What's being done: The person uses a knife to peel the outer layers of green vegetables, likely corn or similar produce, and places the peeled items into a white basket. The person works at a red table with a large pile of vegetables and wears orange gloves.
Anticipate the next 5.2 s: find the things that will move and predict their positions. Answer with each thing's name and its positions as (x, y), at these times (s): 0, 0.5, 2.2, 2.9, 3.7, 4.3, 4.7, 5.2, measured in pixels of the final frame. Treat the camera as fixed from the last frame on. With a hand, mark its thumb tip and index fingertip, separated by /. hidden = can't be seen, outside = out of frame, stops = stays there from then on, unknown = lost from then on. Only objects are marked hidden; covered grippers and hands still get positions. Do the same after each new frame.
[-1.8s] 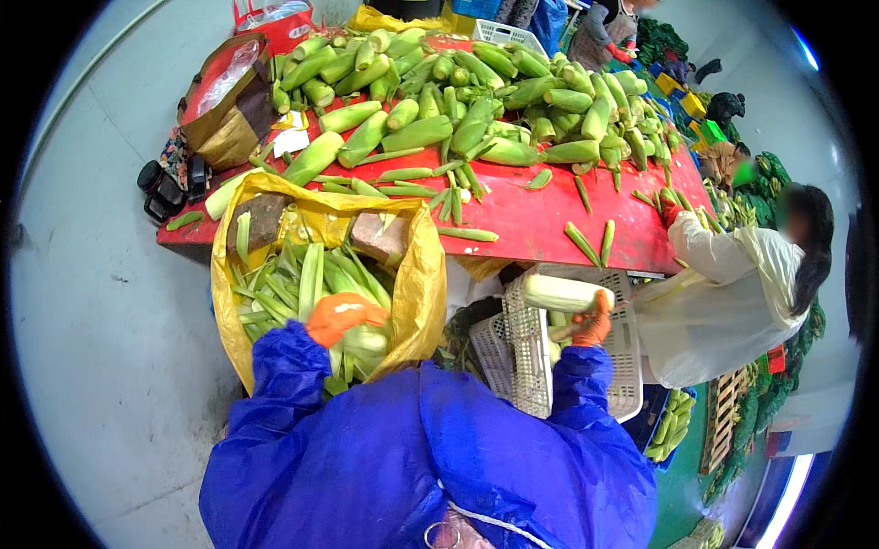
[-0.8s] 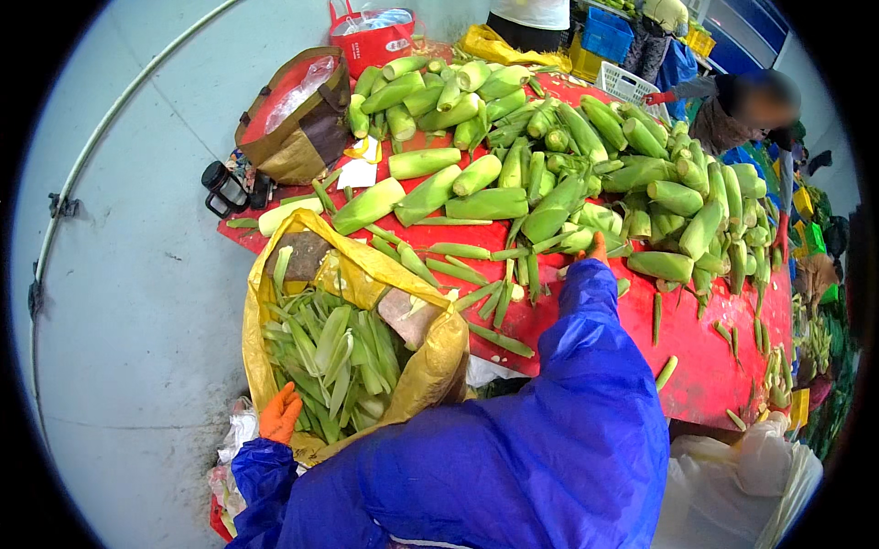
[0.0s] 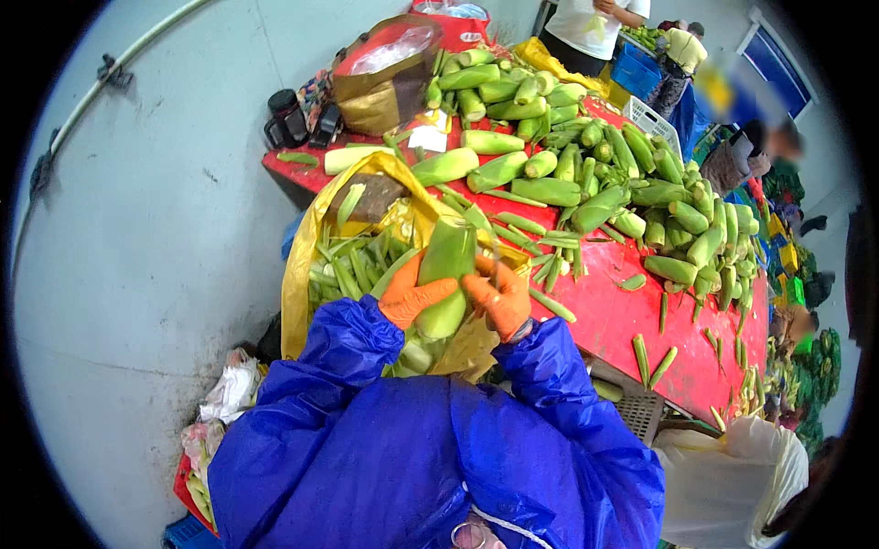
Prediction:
curved knife: (496, 254) (452, 277) (419, 278) (426, 286) (387, 280) (417, 293) (463, 270) hidden
ear of corn: (445, 274) (388, 301) (371, 326) (376, 325) (350, 332) (361, 314) (363, 327) (409, 316)
left hand: (452, 288)/(452, 247) (412, 325)/(389, 266) (377, 304)/(387, 278) (391, 311)/(382, 278) (333, 289)/(366, 265) (379, 301)/(376, 277) (369, 313)/(368, 282) (425, 339)/(418, 273)
right hand: (467, 281)/(464, 269) (429, 280)/(429, 298) (403, 303)/(401, 294) (414, 291)/(424, 289) (371, 314)/(375, 304) (396, 304)/(400, 307) (435, 275)/(440, 278) (416, 325)/(433, 281)

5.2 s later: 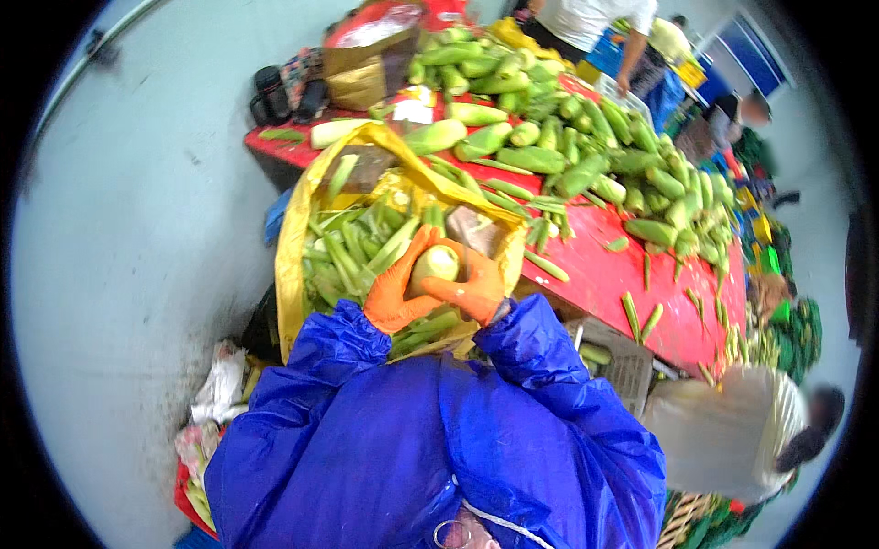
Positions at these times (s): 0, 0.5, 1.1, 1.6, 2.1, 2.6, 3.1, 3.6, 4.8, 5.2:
curved knife: hidden hidden hidden (567, 191) (496, 243) (446, 263) (439, 245) (495, 284) (427, 273) (482, 277)
ear of corn: (435, 269) (602, 376) hidden hidden hidden hidden hidden hidden hidden hidden
ear of corn: (581, 176) (581, 176) (582, 175) (558, 164) (435, 244) (410, 276) (400, 293) (301, 261) (382, 260) (313, 266)
left hand: (439, 299)/(427, 234) (433, 261)/(432, 239) (373, 279)/(360, 267) (405, 242)/(392, 218) (447, 264)/(427, 212) (427, 290)/(409, 237) (386, 258)/(390, 227) (256, 241)/(283, 227) (398, 260)/(377, 232) (270, 243)/(294, 234)
right hand: (430, 285)/(441, 242) (625, 352)/(632, 349) (568, 187)/(570, 196) (540, 202)/(541, 188) (464, 252)/(459, 255) (433, 270)/(435, 279) (423, 262)/(407, 258) (473, 296)/(472, 311) (413, 271)/(409, 277) (475, 246)/(473, 248)

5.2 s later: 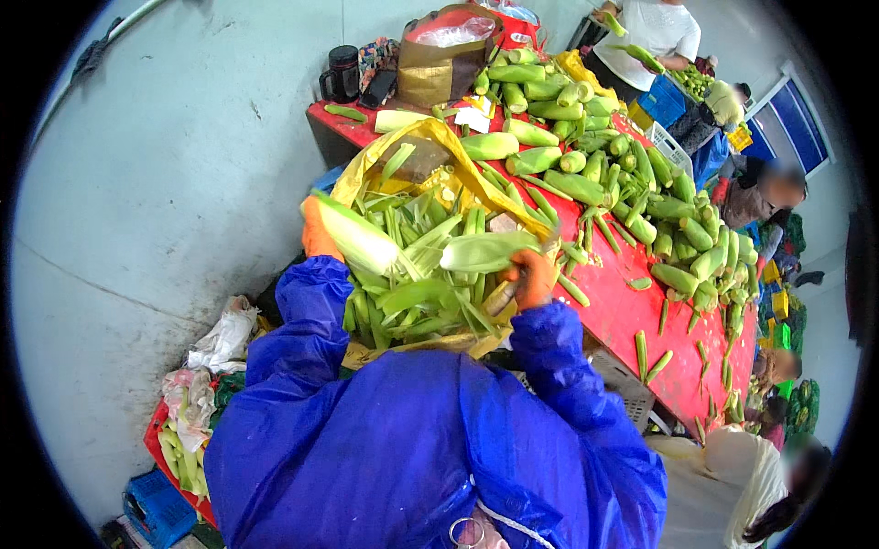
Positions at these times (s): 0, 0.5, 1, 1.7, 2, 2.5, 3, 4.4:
curved knife: (511, 281) (447, 241) (458, 252) (507, 226) (487, 275) (439, 291) (436, 298) (424, 312)
ear of corn: (354, 235) (404, 275) (409, 238) (365, 231) (396, 263) (422, 288) (410, 303) (417, 309)
left hand: (318, 202)/(343, 202) (417, 245)/(430, 222) (426, 246)/(416, 214) (360, 207)/(353, 183) (419, 260)/(409, 224) (444, 299)/(440, 274) (429, 308)/(436, 294) (431, 322)/(431, 308)
right hand: (511, 251)/(508, 253) (422, 261)/(420, 254) (444, 249)/(439, 250) (492, 221)/(496, 221) (466, 282)/(442, 288) (454, 299)/(454, 286) (451, 304)/(444, 282) (441, 318)/(438, 302)

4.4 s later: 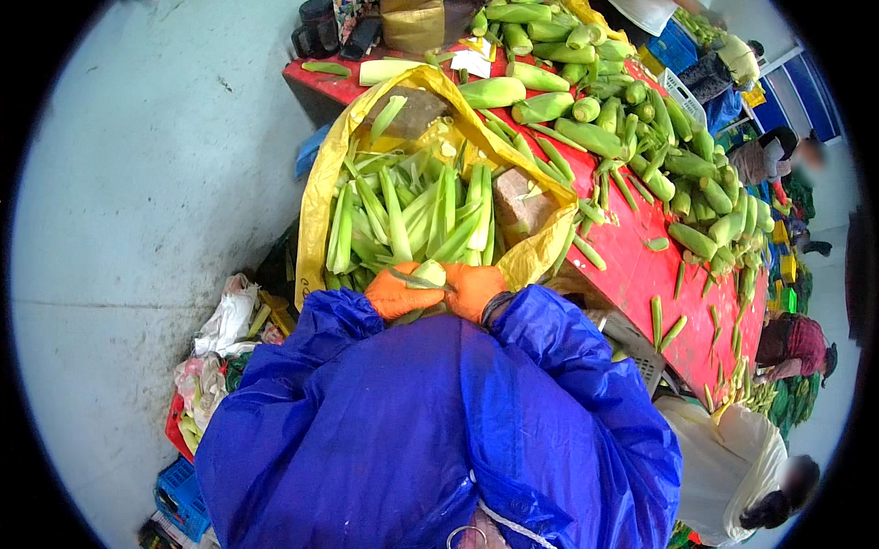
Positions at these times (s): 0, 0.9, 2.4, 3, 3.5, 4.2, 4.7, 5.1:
curved knife: (429, 284) (446, 271) (554, 132) (590, 174) (528, 215) (515, 237) (494, 215) (536, 253)
ear of corn: (420, 284) (439, 270) hidden hidden hidden hidden hidden hidden
ear of corn: (586, 108) hidden (575, 110) (589, 169) (481, 230) (442, 260) (448, 260) (355, 200)
left hand: (437, 299)/(436, 280) (450, 281)/(452, 253) (391, 301)/(375, 279) (469, 216)/(460, 173) (483, 253)/(474, 198) (455, 261)/(447, 219) (437, 222)/(442, 212) (301, 175)/(333, 168)
right hand: (447, 290)/(443, 272) (429, 285)/(448, 240) (574, 135)/(585, 130) (562, 196)/(562, 169) (497, 233)/(490, 239) (487, 246)/(479, 255) (463, 239)/(454, 244) (502, 281)/(494, 287)

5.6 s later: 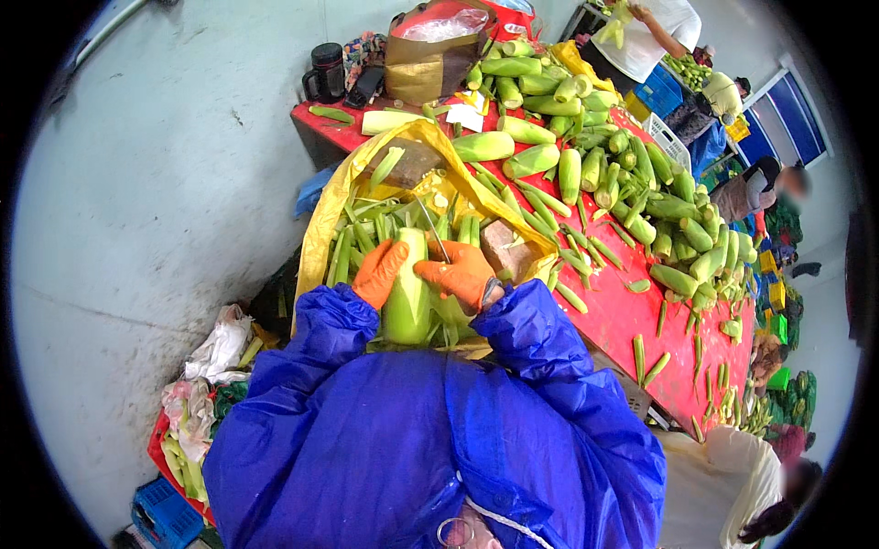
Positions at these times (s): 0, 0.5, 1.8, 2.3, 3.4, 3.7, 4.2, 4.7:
curved knife: (437, 240) (455, 292) (430, 253) (458, 244) (463, 254) (532, 261) (436, 241) (470, 244)
ear of corn: (407, 285) (422, 265) (402, 268) (414, 280) (410, 268) (361, 251) (402, 266) (403, 276)
left hand: (403, 245)/(416, 240) (424, 257)/(415, 232) (400, 229)/(409, 218) (409, 243)/(424, 229) (413, 248)/(421, 225) (311, 218)/(351, 207) (386, 219)/(413, 210) (363, 230)/(416, 218)
right hand: (419, 267)/(422, 263) (449, 265)/(445, 267) (409, 264)/(417, 248) (438, 259)/(434, 259) (439, 266)/(433, 258) (503, 264)/(497, 261) (414, 260)/(423, 242) (445, 260)/(441, 256)

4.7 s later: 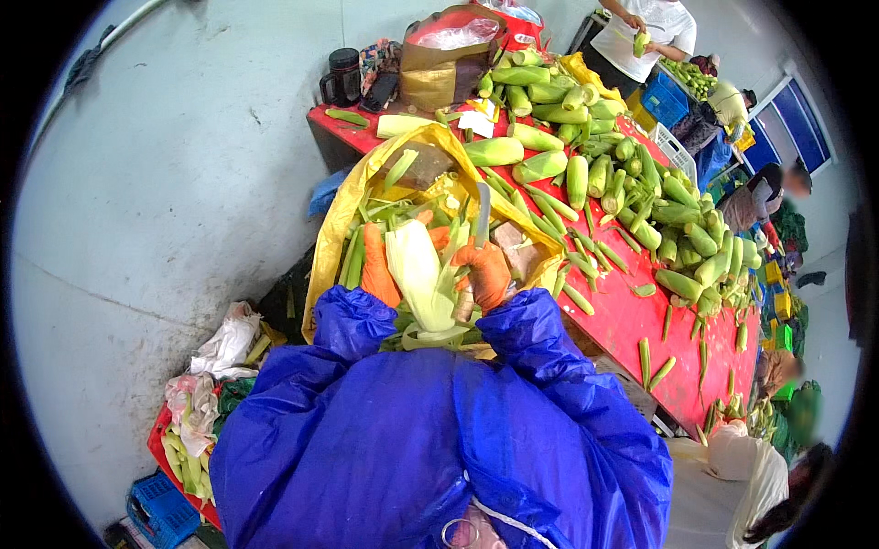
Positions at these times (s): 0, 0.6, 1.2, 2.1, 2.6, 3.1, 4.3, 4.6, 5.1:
curved knife: (479, 240) (519, 262) (473, 234) (579, 252) (658, 423) hidden (567, 219) (536, 245) (494, 250)
ear of corn: (415, 270) (370, 231) (444, 263) (525, 262) (613, 414) hidden hidden hidden hidden
ear of corn: (577, 181) (577, 181) (577, 181) (577, 181) (577, 181) (577, 181) (506, 242) (474, 259) (450, 268)
left hand: (377, 225)/(428, 216) (335, 199)/(351, 182) (429, 213)/(443, 201) (451, 302)/(454, 297) (456, 335)/(479, 293) (416, 275)/(410, 240) (539, 253)/(539, 194) (494, 276)/(488, 221) (467, 291)/(458, 232)
right hand: (455, 255)/(451, 252) (493, 264)/(497, 269) (445, 246)/(449, 232) (575, 239)/(550, 242) (645, 410)/(635, 419) (625, 372)/(631, 373) (540, 233)/(539, 211) (507, 255)/(509, 268) (475, 264)/(474, 276)

